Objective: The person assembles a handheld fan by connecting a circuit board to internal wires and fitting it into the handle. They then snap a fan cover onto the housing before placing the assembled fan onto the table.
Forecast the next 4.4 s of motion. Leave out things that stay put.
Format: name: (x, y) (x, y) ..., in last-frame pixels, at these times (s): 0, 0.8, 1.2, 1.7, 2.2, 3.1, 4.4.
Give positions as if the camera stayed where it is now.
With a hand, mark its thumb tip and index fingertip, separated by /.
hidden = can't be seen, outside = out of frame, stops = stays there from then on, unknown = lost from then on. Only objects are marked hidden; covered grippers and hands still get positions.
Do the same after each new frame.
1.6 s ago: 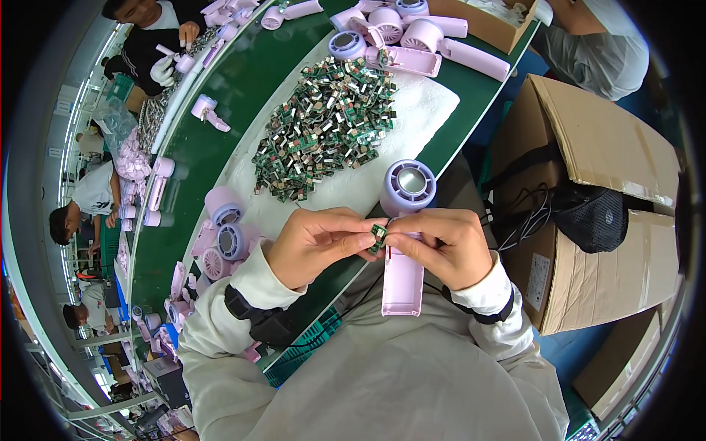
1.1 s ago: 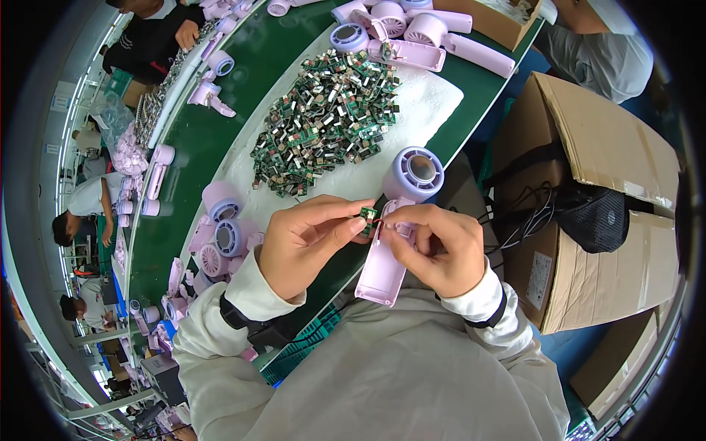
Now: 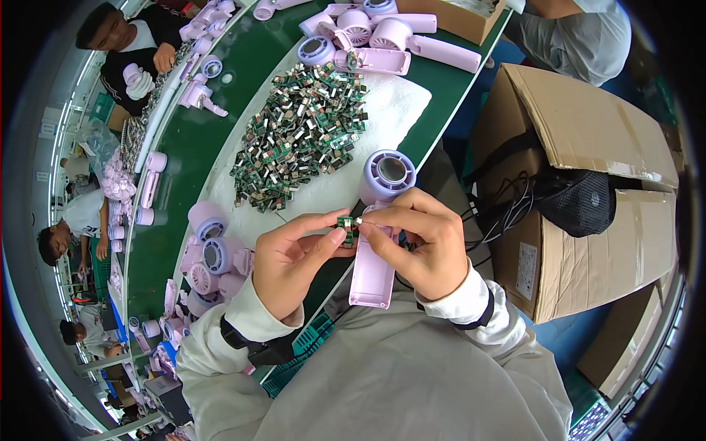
pink handheld fan body: (379, 228) (379, 235) (374, 230) (357, 240) (321, 265) (198, 81) (198, 81)
small green circuit board: (346, 228) (353, 231) (351, 224) (367, 217) (320, 229) hidden hidden
pink handheld fan body: (151, 175) (151, 175) (151, 175) (151, 175) (151, 175) (173, 131) (337, 209)
left hand: (337, 238)/(346, 214) (336, 240)/(346, 216) (336, 239)/(346, 212) (347, 240)/(356, 204) (329, 277)/(339, 197) (180, 127)/(171, 126) (347, 210)/(339, 222)
right hand: (371, 235)/(368, 219) (378, 237)/(371, 228) (372, 232)/(367, 223) (376, 227)/(377, 216) (413, 234)/(412, 221) (374, 216)/(373, 206) (366, 200)/(360, 173)

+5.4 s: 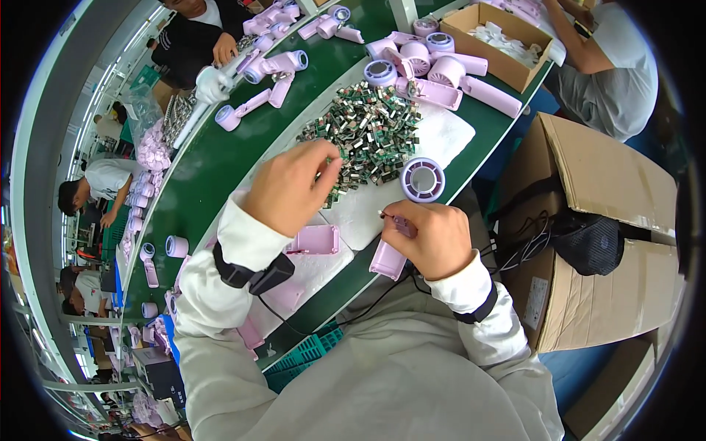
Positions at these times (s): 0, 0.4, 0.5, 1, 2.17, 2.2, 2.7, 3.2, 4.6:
pink handheld fan body: (405, 217) (399, 218) (400, 218) (405, 219) (401, 230) (402, 230) (401, 233) (390, 228) (383, 231)
small green circuit board: hidden hidden hidden (358, 216) (377, 219) (377, 219) (386, 229) (388, 223) (396, 225)
left hand: (338, 171)/(334, 162) (328, 165)/(333, 145) (326, 167)/(332, 146) (338, 223)/(355, 206) (365, 230)/(374, 209) (365, 230)/(375, 209) (366, 236)/(378, 221) (367, 232)/(378, 216) (367, 234)/(377, 215)
right hand: (390, 224)/(391, 212) (390, 227)/(391, 215) (388, 226)/(390, 215) (392, 222)/(395, 213) (392, 232)/(394, 220) (392, 232)/(394, 221) (395, 237)/(397, 224) (394, 238)/(395, 225) (401, 234)/(396, 220)

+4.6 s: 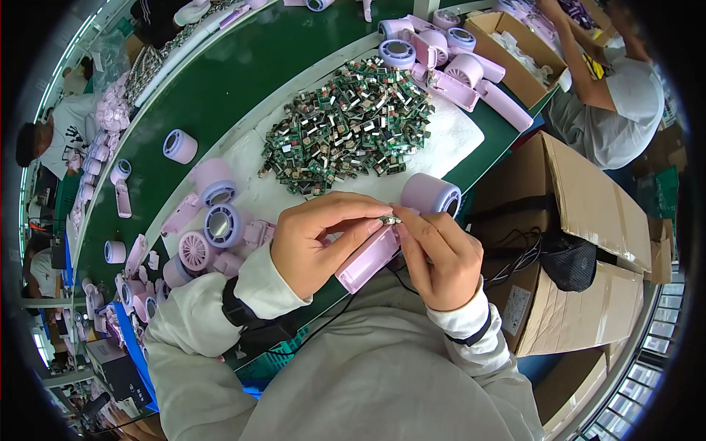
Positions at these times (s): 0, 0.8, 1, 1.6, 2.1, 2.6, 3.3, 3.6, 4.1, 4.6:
pink handheld fan body: (395, 233) (394, 235) (397, 233) (398, 234) (401, 236) (247, 72) (159, 112) stops
small green circuit board: (389, 219) (386, 221) (391, 221) (388, 221) (395, 222) (207, 50) (158, 110) (142, 136) stops
pink cylindrical fan head: (180, 146) (180, 146) (180, 146) (180, 146) (180, 146) (224, 107) (253, 86) (169, 70) (160, 166) (146, 166)
left hand: (367, 230)/(382, 211) (362, 226)/(377, 210) (361, 229)/(382, 213) (359, 237)/(381, 217) (381, 239)/(401, 203) (191, 96)/(211, 69) (256, 94)/(245, 67) (175, 82)/(160, 65) (169, 172)/(145, 167) (154, 176)/(132, 170)
right hand: (403, 233)/(402, 219) (404, 233)/(405, 220) (407, 234)/(407, 222) (393, 239)/(398, 228) (405, 234)/(416, 232) (453, 235)/(463, 220) (391, 222)/(391, 202) (398, 223)/(397, 202) stops

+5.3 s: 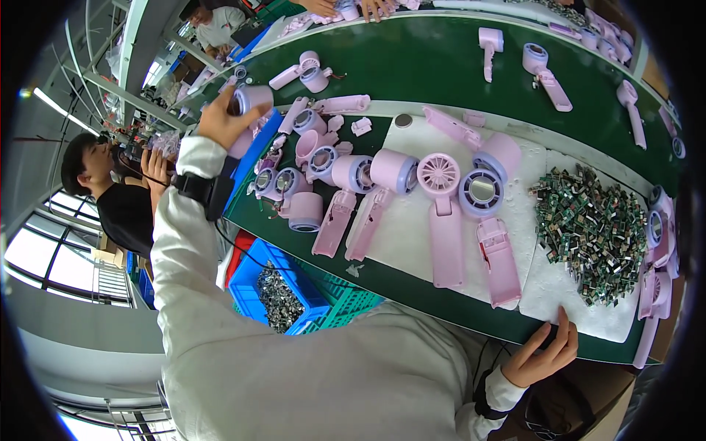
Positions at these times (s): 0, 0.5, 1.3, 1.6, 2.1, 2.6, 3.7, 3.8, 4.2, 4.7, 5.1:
pink cylindrical fan head: (254, 99) (240, 180) hidden hidden hidden hidden hidden hidden hidden hidden hidden
pink cylindrical fan head: (314, 79) (314, 79) (339, 74) (350, 75) hidden hidden hidden hidden hidden hidden hidden
pink handheld fan body: (490, 50) (490, 50) (490, 50) (490, 50) (490, 50) (569, 72) (576, 351) (573, 349) (572, 344) (565, 347) (562, 350)
left hand: (263, 110)/(240, 96) (251, 182)/(230, 179) (333, 75)/(326, 62) (361, 82)/(356, 65) (359, 111)/(362, 87) (562, 63)/(531, 50) (549, 324)/(543, 303) (546, 322)/(544, 301) (546, 315)/(550, 302) (532, 308)/(537, 306) (538, 316)/(542, 308)
right hand: (550, 326)/(564, 311) (551, 328)/(565, 312) (546, 329)/(562, 313) (541, 329)/(557, 313) (538, 327)/(555, 309) (534, 322)/(554, 307) (559, 349)/(578, 339) (557, 345)/(576, 334) (554, 338)/(573, 325) (545, 335)/(559, 323) (544, 337)/(558, 328)

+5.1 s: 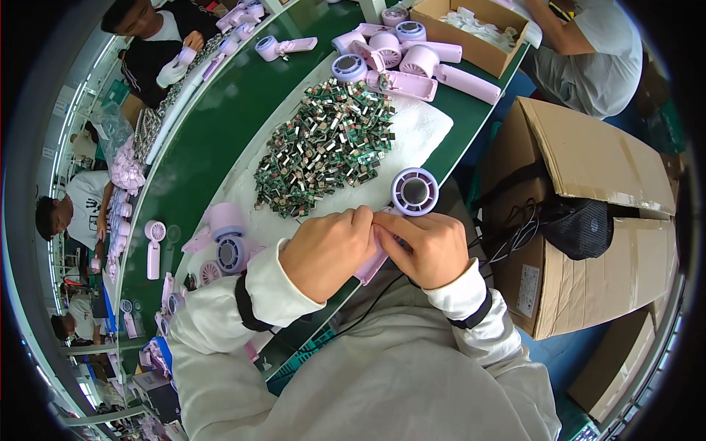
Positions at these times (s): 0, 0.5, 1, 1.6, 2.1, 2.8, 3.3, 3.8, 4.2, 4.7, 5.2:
pink handheld fan body: (395, 225) (406, 224) (401, 225) (396, 223) (406, 246) (398, 257) (395, 257) (395, 260) (395, 262) (384, 258) (383, 260)
small green circuit board: hidden hidden hidden (344, 243) (360, 248) (361, 258) (374, 262) (368, 271) (368, 273) (355, 262) (352, 262)
left hand: (366, 236)/(357, 231) (356, 214)/(344, 205) (314, 178)/(308, 170) (341, 264)/(336, 244) (362, 262)/(348, 238) (368, 270)/(363, 235) (364, 276)/(370, 251) (360, 280)/(365, 258) (360, 285)/(366, 264) (349, 273)/(349, 251) (348, 272)/(347, 251)
right hand: (389, 235)/(383, 219) (389, 227)/(391, 218) (383, 226)/(382, 214) (382, 227)/(384, 215) (393, 250)/(392, 242) (391, 269)/(391, 263) (389, 270)/(390, 266) (388, 272)/(385, 268) (382, 277)/(380, 266) (376, 278)/(368, 270) (377, 276)/(368, 261)

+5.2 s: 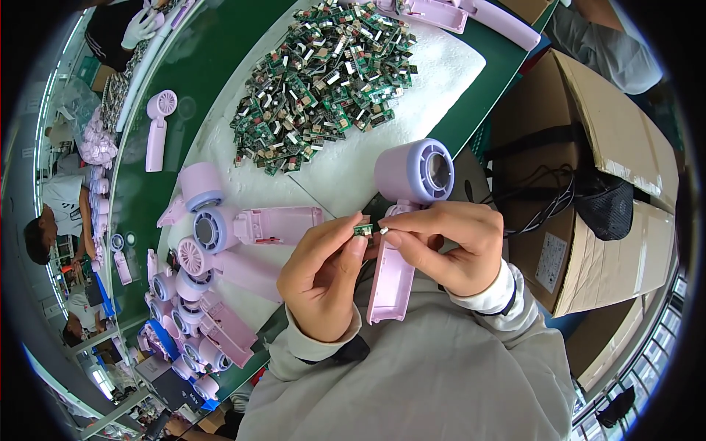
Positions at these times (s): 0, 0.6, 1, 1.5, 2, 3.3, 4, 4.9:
pink handheld fan body: (402, 226) (402, 227) (406, 229) (387, 270) (122, 163) (155, 106) stops
small green circuit board: (363, 229) (375, 237) (385, 227) (338, 269) hidden hidden hidden hidden
pink handheld fan body: (158, 129) (158, 129) (158, 129) (158, 129) (158, 129) (412, 200) (414, 197) (425, 222)
left hand: (358, 242)/(356, 216) (365, 245)/(364, 226) (369, 245)/(374, 224) (361, 332)/(350, 240) (137, 153)/(131, 148) (356, 261)/(351, 272) (368, 212)/(359, 207) (367, 223)/(353, 220)
right hand: (395, 247)/(386, 230) (397, 247)/(388, 232) (396, 243)/(393, 228) (426, 265)/(432, 251) (406, 199)/(410, 173) (411, 225)/(408, 193) (404, 209)/(387, 201) (395, 214)/(393, 202)

